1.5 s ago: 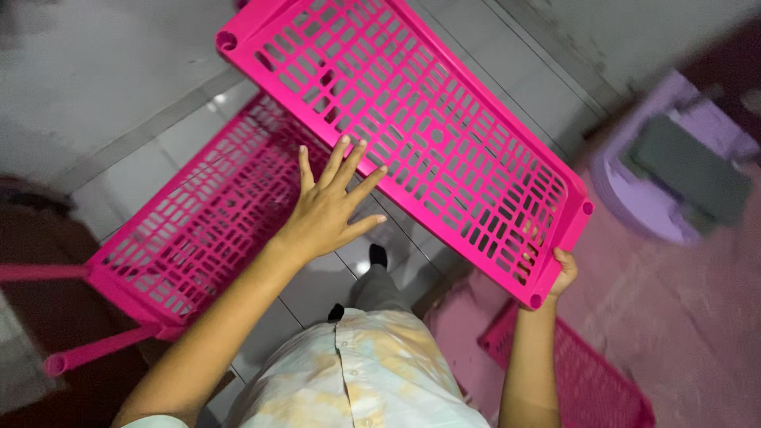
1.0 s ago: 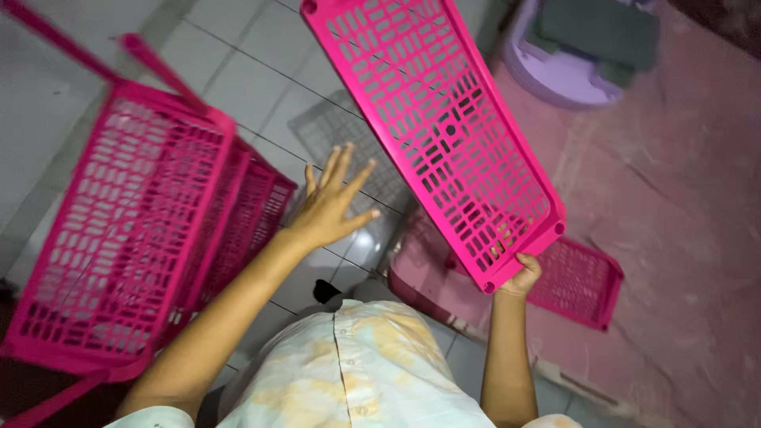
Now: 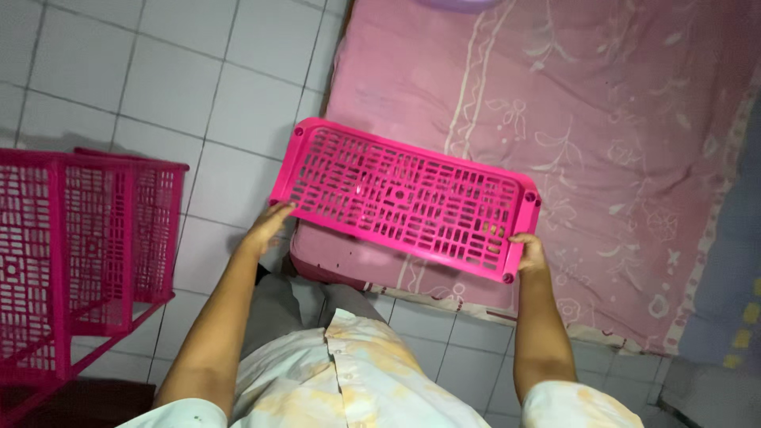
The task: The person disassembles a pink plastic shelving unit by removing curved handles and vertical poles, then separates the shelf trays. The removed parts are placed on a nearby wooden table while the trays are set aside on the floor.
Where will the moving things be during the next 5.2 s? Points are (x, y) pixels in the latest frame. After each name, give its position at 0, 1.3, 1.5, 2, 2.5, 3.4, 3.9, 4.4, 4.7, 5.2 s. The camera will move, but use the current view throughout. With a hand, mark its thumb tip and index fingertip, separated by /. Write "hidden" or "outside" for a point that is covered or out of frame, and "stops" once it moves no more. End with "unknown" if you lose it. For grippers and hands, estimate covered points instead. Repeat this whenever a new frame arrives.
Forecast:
pink plastic shelf tray: (404, 199) (371, 194) (373, 239) (373, 239) (373, 239) hidden hidden hidden hidden hidden
pink plastic shelving unit: (74, 262) (74, 262) (74, 262) (74, 262) (74, 262) outside outside (3, 410) stops
straight pink pole: outside outside outside outside outside (8, 203) (40, 208) (51, 200) (47, 207) (61, 206)
left hand: (293, 208)/(286, 204) (290, 215)/(287, 200) (232, 223)/(227, 202) (9, 347)/outside (11, 361)/outside (114, 309)/(70, 294) (119, 304)/(72, 297) (126, 305)/(82, 299) stops
right hand: (511, 233)/(492, 217) (401, 212)/(396, 189) (319, 234)/(303, 215) (117, 264)/(55, 227) outside outside (40, 258)/(65, 233) (38, 247)/(74, 234) (37, 252)/(70, 240) (53, 249)/(82, 231)

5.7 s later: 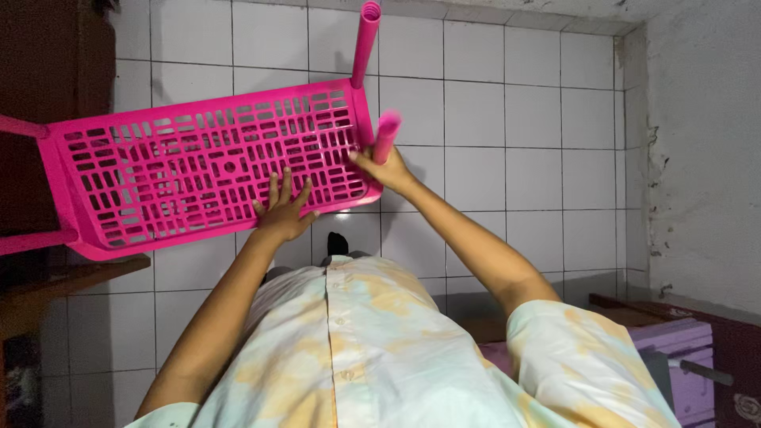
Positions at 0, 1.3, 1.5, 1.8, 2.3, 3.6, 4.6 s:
pink plastic shelving unit: (219, 168) (240, 164) (240, 162) (242, 162) (241, 162) (283, 129) (283, 129)
straight pink pole: (384, 138) (299, 51) (296, 43) (295, 36) (293, 28) (199, 154) (21, 218)
straight pink pole: (365, 44) (397, 11) (395, 6) (393, 10) outside (184, 114) (4, 212)
straight pink pole: (36, 240) (36, 240) (36, 240) (36, 240) (36, 240) (36, 240) outside
left hand: (321, 217)/(310, 179) (336, 158)/(303, 106) (335, 157)/(304, 105) (338, 155)/(305, 103) (340, 154)/(307, 101) (292, 226)/(278, 214) (177, 219)/(165, 215)
right hand: (355, 157)/(360, 155) (360, 67)/(371, 82) (357, 78)/(379, 88) (365, 59)/(376, 85) (361, 70)/(383, 81) (279, 143)/(254, 148) (126, 207)/(123, 199)

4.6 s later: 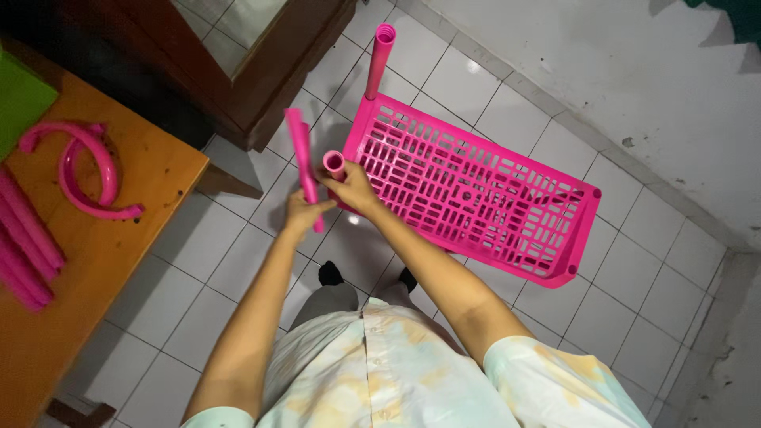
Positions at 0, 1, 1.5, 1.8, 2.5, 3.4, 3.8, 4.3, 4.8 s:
pink plastic shelving unit: (466, 193) (466, 193) (466, 193) (466, 193) (466, 193) (440, 207) (445, 210) stops
straight pink pole: (304, 166) (315, 162) (318, 160) (321, 161) (251, 159) (299, 135) stops
straight pink pole: (309, 160) (320, 156) (324, 155) (326, 156) (256, 163) (310, 138) stops
straight pink pole: (335, 168) (330, 150) (332, 143) (332, 146) (278, 105) (309, 129) (311, 112) (307, 103) (304, 99)
straight pink pole: (379, 61) (379, 61) (379, 61) (379, 61) (379, 61) (348, 76) (354, 73) (358, 68) (343, 89)
left hand: (333, 203)/(323, 193) (334, 194)/(329, 193) (336, 195)/(332, 192) (338, 194)/(332, 192) (294, 186)/(297, 173) (332, 160)/(327, 162) (337, 159)/(330, 161) stops
right hand: (321, 178)/(320, 170) (314, 154)/(321, 173) (316, 155)/(327, 170) (320, 151)/(328, 166) (302, 173)/(299, 154) (328, 99)/(337, 102) (324, 98)/(349, 107) (330, 99)/(357, 105) (328, 105)/(341, 109)

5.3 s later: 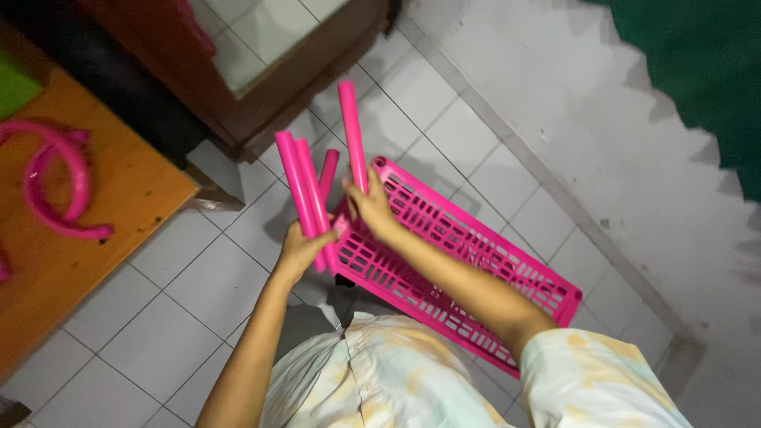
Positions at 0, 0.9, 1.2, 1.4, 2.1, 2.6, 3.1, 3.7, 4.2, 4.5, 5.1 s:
pink plastic shelving unit: (452, 264) (452, 264) (452, 264) (452, 264) (452, 264) (452, 264) (452, 264) (452, 264) (452, 264) (452, 264) (470, 243)
straight pink pole: (301, 200) outside outside outside outside outside outside outside outside outside hidden
straight pink pole: (315, 202) outside outside outside outside outside outside outside outside outside hidden
straight pink pole: (326, 184) outside outside outside outside outside outside outside outside outside hidden
straight pink pole: (353, 138) outside outside outside outside outside outside outside outside outside hidden
left hand: (337, 233)/(329, 219) (18, 279)/outside outside (2, 253)/outside (1, 238)/outside outside outside (8, 249)/outside (190, 225)/(167, 188) (274, 233)/(267, 187) (310, 238)/(324, 191)
right hand: (344, 183)/(350, 166) (62, 227)/(58, 193) (15, 232)/(1, 195) (17, 235)/(1, 198) (42, 265)/(31, 227) (40, 266)/(26, 231) (42, 265)/(24, 231) (69, 238)/(48, 206) (233, 214)/(232, 180) (297, 240)/(320, 206) (304, 256)/(322, 220)

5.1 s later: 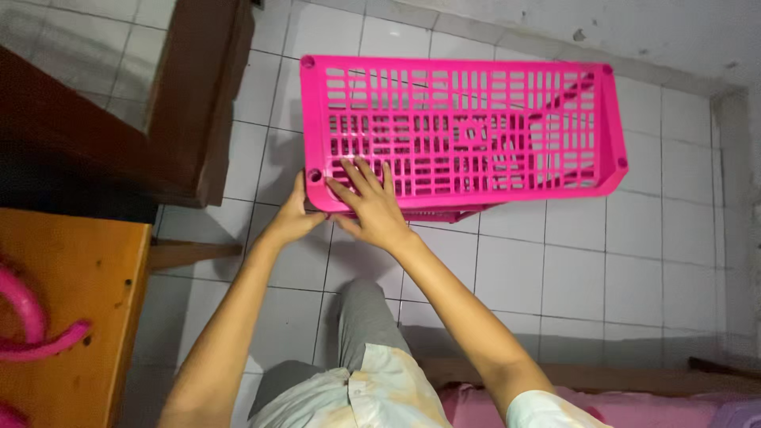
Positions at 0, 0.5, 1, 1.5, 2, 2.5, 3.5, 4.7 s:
pink plastic shelving unit: (461, 137) (461, 101) (455, 108) (440, 115) (443, 106) (446, 94) (455, 94) (461, 114)
left hand: (330, 210)/(316, 164) (311, 160)/(289, 129) (291, 142)/(282, 108) (296, 145)/(290, 118) (301, 140)/(293, 113) (303, 122)/(282, 96) (278, 121)/(274, 105) (290, 59)/(274, 24)
right hand: (335, 219)/(329, 178) (307, 190)/(298, 149) (293, 182)/(287, 138) (296, 188)/(290, 145) (296, 178)/(290, 122) (289, 165)/(242, 122) (281, 154)/(240, 115) (265, 95)/outside

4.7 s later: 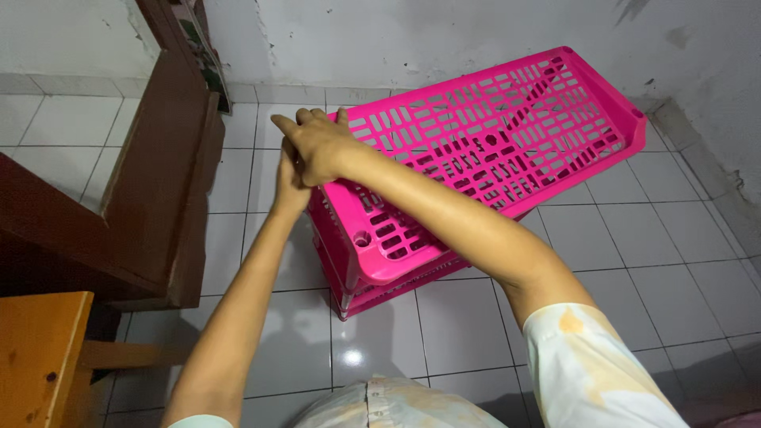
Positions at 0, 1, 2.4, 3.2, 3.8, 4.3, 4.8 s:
pink plastic shelving unit: (470, 169) (447, 165) (410, 171) (403, 168) (407, 163) (424, 161) (438, 155)
left hand: (319, 153)/(303, 128) (258, 124)/(277, 113) (223, 170)/(219, 160) (236, 144)/(199, 165) (477, 207)/(478, 188) (527, 231)/(520, 202) (526, 226)/(525, 204)
right hand: (304, 186)/(277, 115) (422, 238)/(398, 215) (567, 208)/(563, 175) (560, 232)/(588, 200) (546, 247)/(548, 215) (547, 233)/(553, 211) (580, 212)/(589, 191)

